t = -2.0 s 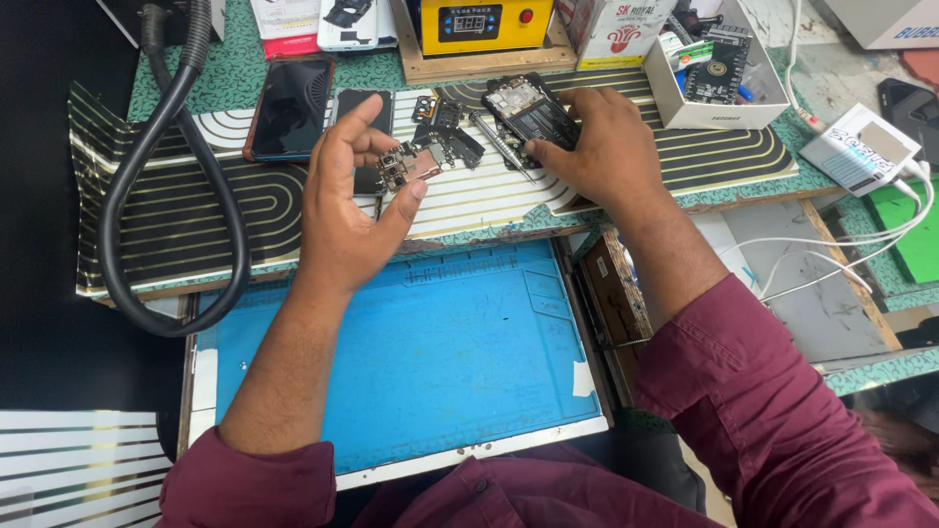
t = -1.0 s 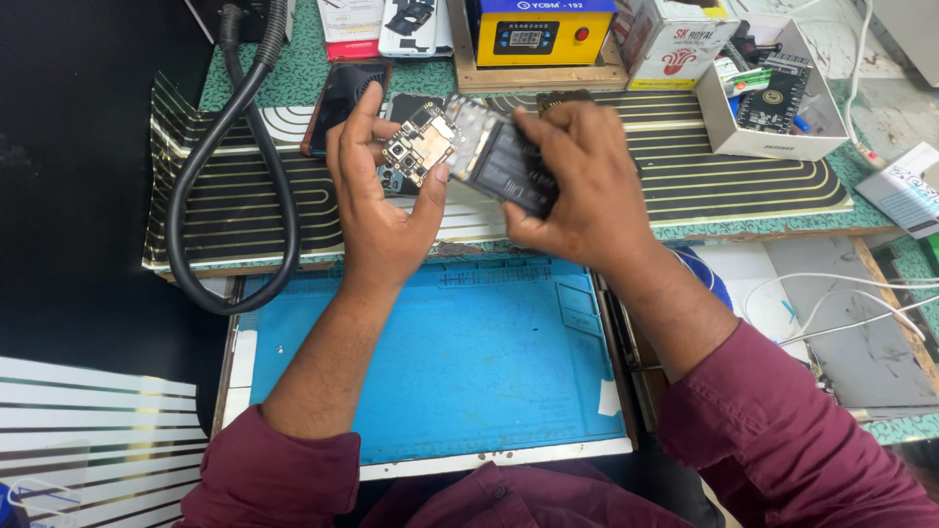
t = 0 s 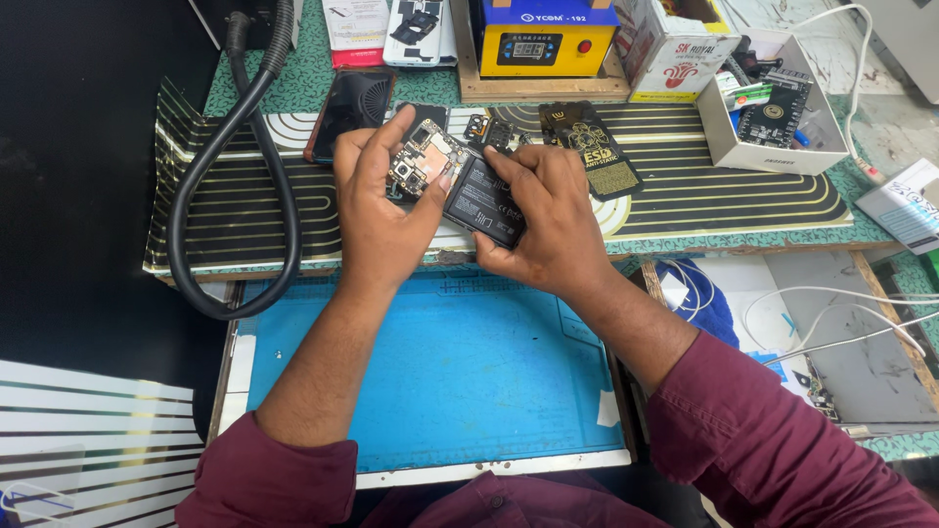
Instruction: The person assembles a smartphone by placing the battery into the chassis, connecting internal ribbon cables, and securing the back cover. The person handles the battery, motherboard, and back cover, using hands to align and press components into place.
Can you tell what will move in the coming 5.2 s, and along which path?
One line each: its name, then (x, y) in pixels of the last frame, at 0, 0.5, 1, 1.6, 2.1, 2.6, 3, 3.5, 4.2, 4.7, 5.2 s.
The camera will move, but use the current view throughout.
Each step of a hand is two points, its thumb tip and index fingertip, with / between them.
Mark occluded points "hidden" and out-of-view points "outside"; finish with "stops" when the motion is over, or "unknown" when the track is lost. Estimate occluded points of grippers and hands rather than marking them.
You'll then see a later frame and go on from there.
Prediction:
phone motherboard with copper shield: (425, 158) (424, 164) (427, 171) (432, 174) stops
left hand: (444, 179)/(410, 113) (438, 172)/(416, 125) (409, 157)/(415, 131) (414, 158)/(420, 133) (415, 160)/(416, 134) (414, 161)/(414, 134) (416, 161)/(419, 136) (416, 162)/(419, 137) (435, 174)/(421, 137) (437, 172)/(418, 138) (440, 180)/(423, 147)

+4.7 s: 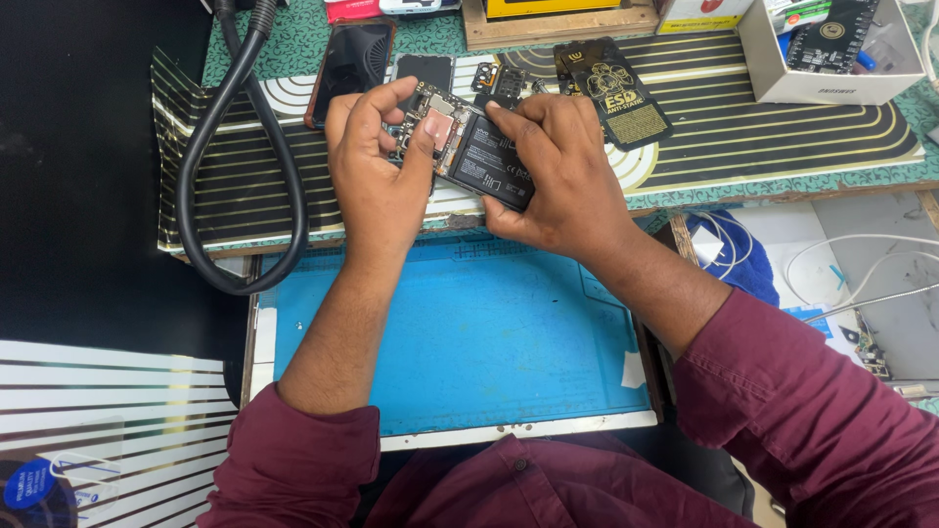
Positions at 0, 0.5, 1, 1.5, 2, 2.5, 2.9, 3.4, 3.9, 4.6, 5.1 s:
phone motherboard with copper shield: (431, 125) (438, 129) (443, 122) (444, 122) (473, 157) (473, 166) (478, 171) (474, 171) (471, 135) stops
open phone chassis with black battery: (483, 155) (486, 158) (488, 154) (483, 159) (499, 219) (501, 234) (503, 235) (498, 228) (472, 197) stops
left hand: (439, 121)/(413, 83) (442, 130)/(421, 94) (405, 111)/(409, 73) (401, 114)/(417, 83) (446, 123)/(467, 101) (478, 161)/(488, 120) (459, 150)/(488, 124) (456, 148)/(472, 119) (440, 154)/(431, 84) (455, 166)/(459, 95) (458, 165)/(456, 88)
right hand: (494, 199)/(495, 108) (494, 203)/(494, 110) (495, 197)/(504, 101) (485, 215)/(493, 95) (494, 163)/(486, 196) (485, 174)/(516, 214) (491, 177)/(492, 209) (507, 198)/(482, 198) (492, 175)/(479, 171) stops

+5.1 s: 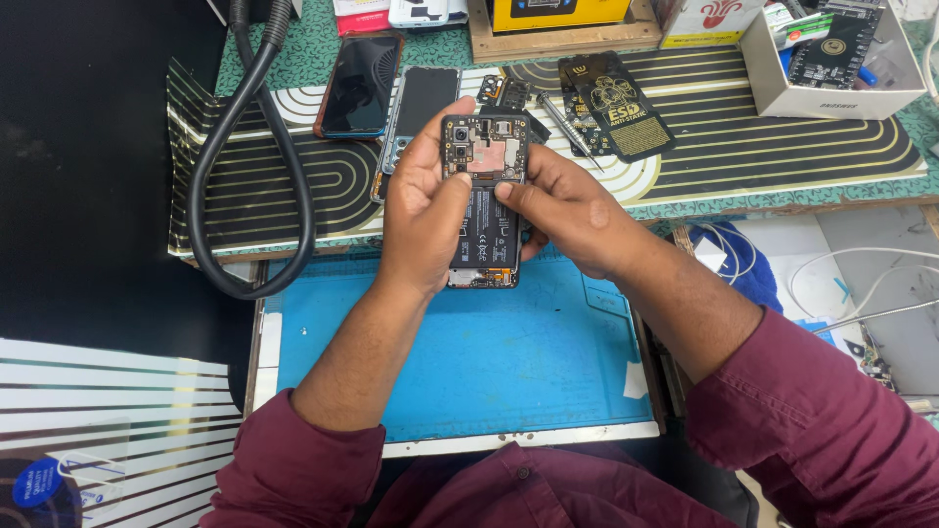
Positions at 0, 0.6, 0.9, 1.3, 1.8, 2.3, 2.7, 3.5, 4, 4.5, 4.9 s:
open phone chassis with black battery: (484, 208) (485, 210) (484, 212) (486, 220) (494, 222) (496, 218) (503, 219) (505, 233) (501, 223) (485, 210) (482, 212)
left hand: (468, 175)/(468, 100) (475, 178)/(474, 105) (482, 167)/(477, 108) (483, 180)/(475, 108) (489, 181)/(472, 99) (481, 196)/(470, 85) (488, 200)/(469, 90) (494, 181)/(472, 95) (489, 176)/(456, 87) (473, 164)/(432, 85) (473, 166)/(442, 90)

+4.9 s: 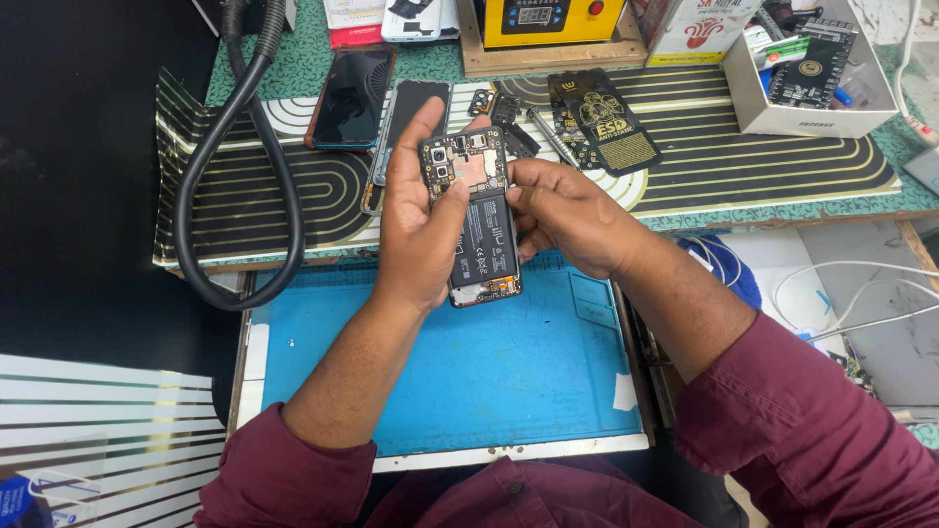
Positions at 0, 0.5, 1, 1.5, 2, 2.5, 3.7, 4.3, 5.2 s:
phone motherboard with copper shield: (464, 163) (458, 182) (461, 183) (461, 184) (466, 185) stops
open phone chassis with black battery: (475, 223) (482, 242) (486, 246) stops
left hand: (467, 178)/(437, 104) (472, 187)/(478, 171) (483, 194)/(489, 182) (487, 188)/(498, 175) (485, 189)/(501, 172) (487, 194)/(503, 192) (482, 196)/(493, 176) (481, 187)/(466, 123) (482, 189)/(464, 120)
right hand: (508, 190)/(482, 196) (501, 200)/(476, 203) (504, 204)/(475, 205) (503, 201)/(476, 205) (503, 192)/(482, 204) (505, 191)/(486, 206) (501, 200)/(485, 216) (499, 203)/(476, 216) (500, 200)/(490, 222)

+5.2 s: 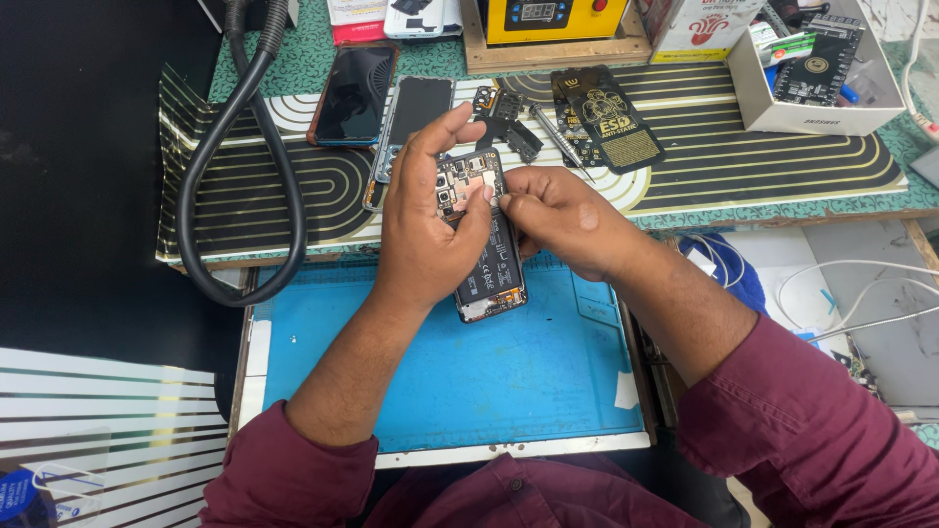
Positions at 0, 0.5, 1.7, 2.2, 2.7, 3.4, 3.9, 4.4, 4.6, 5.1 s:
left hand: (482, 188)/(464, 118) (479, 187)/(461, 116) (479, 192)/(445, 106) (474, 188)/(444, 110) (478, 191)/(466, 118) (483, 195)/(454, 112) (482, 197)/(450, 113) (487, 203)/(452, 109) (488, 200)/(458, 114) (480, 199)/(469, 116)

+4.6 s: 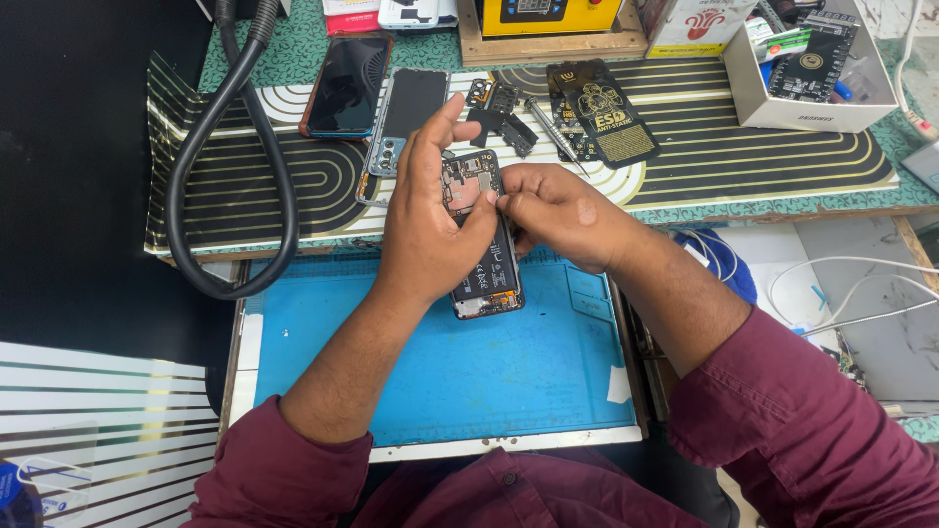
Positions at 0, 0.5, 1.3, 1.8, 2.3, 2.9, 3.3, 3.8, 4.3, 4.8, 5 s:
left hand: (485, 192)/(456, 104) (478, 192)/(467, 106) (476, 192)/(466, 105) (488, 198)/(500, 180) (491, 202)/(498, 186) (494, 202)/(498, 188) (491, 202)/(492, 189) stops

